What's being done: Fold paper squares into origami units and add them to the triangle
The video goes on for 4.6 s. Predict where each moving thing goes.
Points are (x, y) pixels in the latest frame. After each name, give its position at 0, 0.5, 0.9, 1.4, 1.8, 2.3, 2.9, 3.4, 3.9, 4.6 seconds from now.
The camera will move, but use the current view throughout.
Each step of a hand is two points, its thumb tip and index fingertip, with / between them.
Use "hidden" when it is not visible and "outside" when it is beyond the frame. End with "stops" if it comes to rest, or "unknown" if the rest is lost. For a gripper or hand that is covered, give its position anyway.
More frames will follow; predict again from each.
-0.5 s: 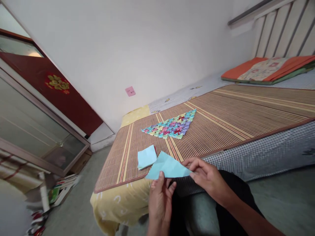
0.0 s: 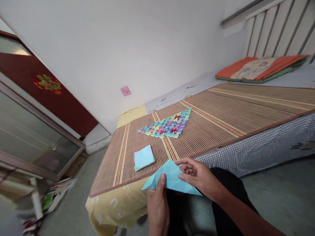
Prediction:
creased light blue paper square: (171, 178) (178, 184) (180, 182) (167, 175) (168, 175) (170, 178) (168, 179) (168, 180) (168, 181) (171, 177)
right hand: (177, 176)/(176, 166) (178, 171)/(186, 177) (179, 165)/(186, 170) (186, 187)/(180, 192) (181, 174)/(185, 180) (180, 174)/(188, 179) (179, 173)/(188, 180) (179, 174)/(189, 180) (178, 173)/(186, 173) (182, 167)/(187, 174)

